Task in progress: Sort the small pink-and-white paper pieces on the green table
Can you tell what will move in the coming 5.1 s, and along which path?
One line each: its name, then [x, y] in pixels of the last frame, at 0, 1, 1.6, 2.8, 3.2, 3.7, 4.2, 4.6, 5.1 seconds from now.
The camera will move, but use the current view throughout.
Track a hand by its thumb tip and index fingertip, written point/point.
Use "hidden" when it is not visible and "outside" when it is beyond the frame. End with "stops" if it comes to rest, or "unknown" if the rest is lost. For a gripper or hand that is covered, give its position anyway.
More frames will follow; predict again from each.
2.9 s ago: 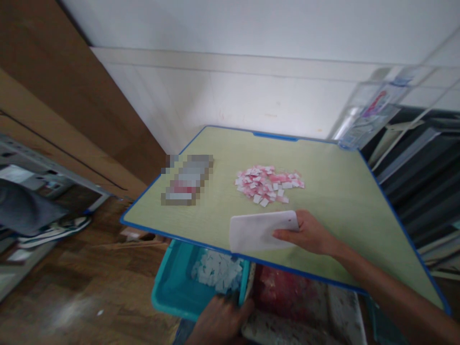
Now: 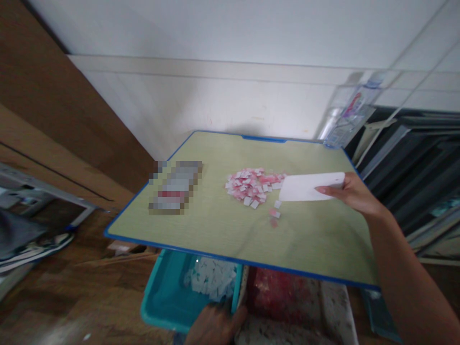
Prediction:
white plastic scraper: [312, 187] [259, 217] [253, 223] [309, 195] [309, 193] [311, 198] [327, 195] [322, 200] [319, 212]
small white paper piece: [277, 203] [229, 239] [218, 245] hidden hidden hidden hidden hidden hidden
small white paper piece: [275, 213] [275, 213] [275, 213] [275, 213] [275, 213] [279, 217] [293, 215] [290, 223] [293, 238]
right hand: [319, 192]/[317, 190] [270, 221]/[266, 221] [262, 228]/[259, 231] [316, 200]/[314, 197] [318, 198]/[314, 196] [320, 199]/[317, 198] [335, 200]/[332, 199] [334, 206]/[333, 206] [330, 213]/[327, 214]

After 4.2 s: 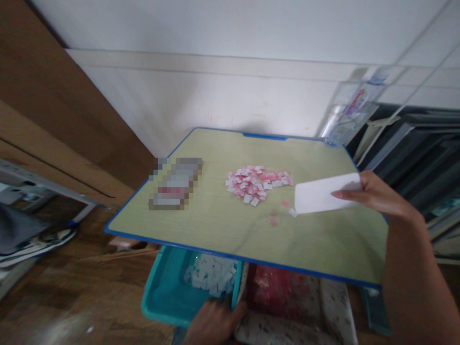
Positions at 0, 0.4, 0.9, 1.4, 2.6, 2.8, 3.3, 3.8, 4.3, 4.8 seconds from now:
white plastic scraper: [328, 193] [323, 198] [319, 210] [247, 223] [239, 235] [264, 215] [313, 185] [311, 194] [297, 204] [298, 185]
small white paper piece: [293, 213] [290, 220] [292, 236] [216, 238] [206, 256] hidden hidden hidden hidden hidden
small pink paper piece: [274, 220] [274, 220] [274, 220] [274, 220] [274, 220] [274, 220] [274, 220] [274, 220] [275, 228] [281, 249]
small pink paper piece: [285, 203] [285, 203] [285, 203] [285, 203] [285, 203] [285, 203] [285, 203] [285, 203] [292, 217] [298, 229]
right hand: [336, 198]/[332, 197] [334, 204]/[333, 204] [331, 211]/[327, 212] [260, 227]/[259, 232] [250, 241]/[251, 247] [275, 220]/[270, 221] [322, 191]/[319, 189] [318, 197]/[313, 193] [304, 209]/[301, 210] [306, 192]/[301, 191]

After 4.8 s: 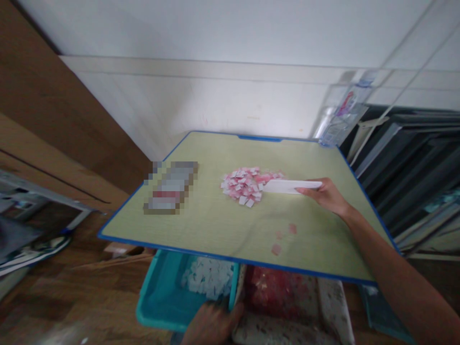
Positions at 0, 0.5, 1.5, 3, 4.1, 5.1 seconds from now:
white plastic scraper: [292, 186] [298, 193] [292, 200] [289, 203] [288, 222] [296, 243]
right hand: [300, 192]/[296, 191] [304, 197]/[300, 195] [299, 204]/[296, 203] [296, 206]/[294, 206] [297, 226]/[294, 229] [307, 254]/[300, 242]

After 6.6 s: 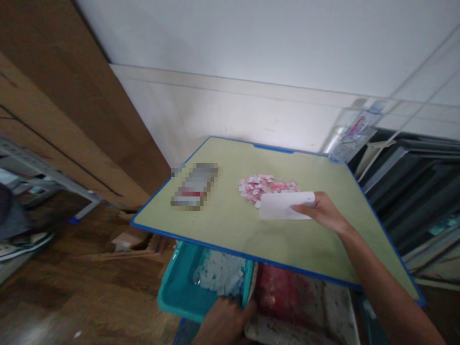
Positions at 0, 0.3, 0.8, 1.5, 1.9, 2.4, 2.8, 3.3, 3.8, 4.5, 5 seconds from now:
white plastic scraper: [287, 205] [292, 200] [290, 203] [275, 216] [269, 221] [263, 227] [310, 191] [303, 196] [296, 206] [302, 202] [303, 195]
small white paper piece: [265, 211] [263, 210] [261, 208] [245, 225] [232, 243] hidden hidden hidden hidden hidden hidden
right hand: [294, 212]/[293, 211] [298, 205]/[294, 201] [295, 207]/[293, 206] [282, 219]/[279, 219] [275, 226]/[273, 229] [273, 233]/[269, 233] [316, 196]/[313, 193] [310, 200]/[306, 199] [305, 209]/[300, 207] [309, 205]/[305, 204] [310, 200]/[305, 196]

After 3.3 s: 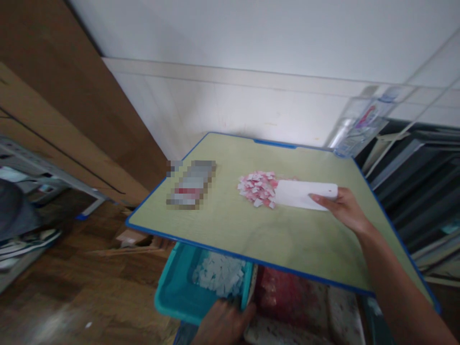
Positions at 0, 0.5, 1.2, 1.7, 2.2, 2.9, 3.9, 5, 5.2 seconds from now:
white plastic scraper: [305, 195] [298, 205] [305, 201] [305, 194] [299, 196] [306, 195] stops
small white paper piece: hidden hidden hidden hidden hidden [274, 209] [274, 209] [275, 218] [276, 219]
right hand: [313, 200]/[310, 198] [308, 209]/[302, 206] [312, 204]/[308, 203] [313, 199]/[308, 194] [308, 200]/[303, 197] [313, 199]/[309, 195] [316, 203]/[312, 200] stops

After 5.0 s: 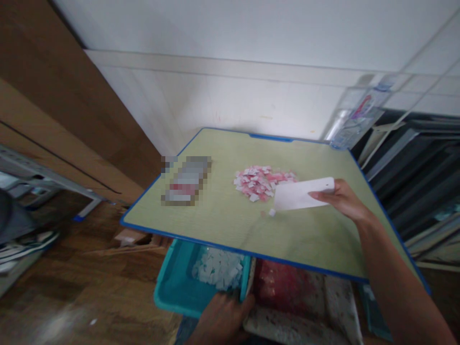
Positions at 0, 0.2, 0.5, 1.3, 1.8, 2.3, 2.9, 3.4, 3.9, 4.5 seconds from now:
white plastic scraper: [304, 194] [304, 191] [303, 193] [293, 206] [291, 206] [293, 223] [298, 224] [305, 231] [335, 279] [333, 306]
right hand: [311, 196]/[307, 194] [310, 195]/[308, 193] [309, 198]/[306, 196] [301, 206]/[295, 202] [301, 210]/[293, 203] [305, 224]/[294, 219] [310, 225]/[298, 218] [314, 238]/[307, 230] [333, 293]/[321, 290] [354, 327]/[332, 303]

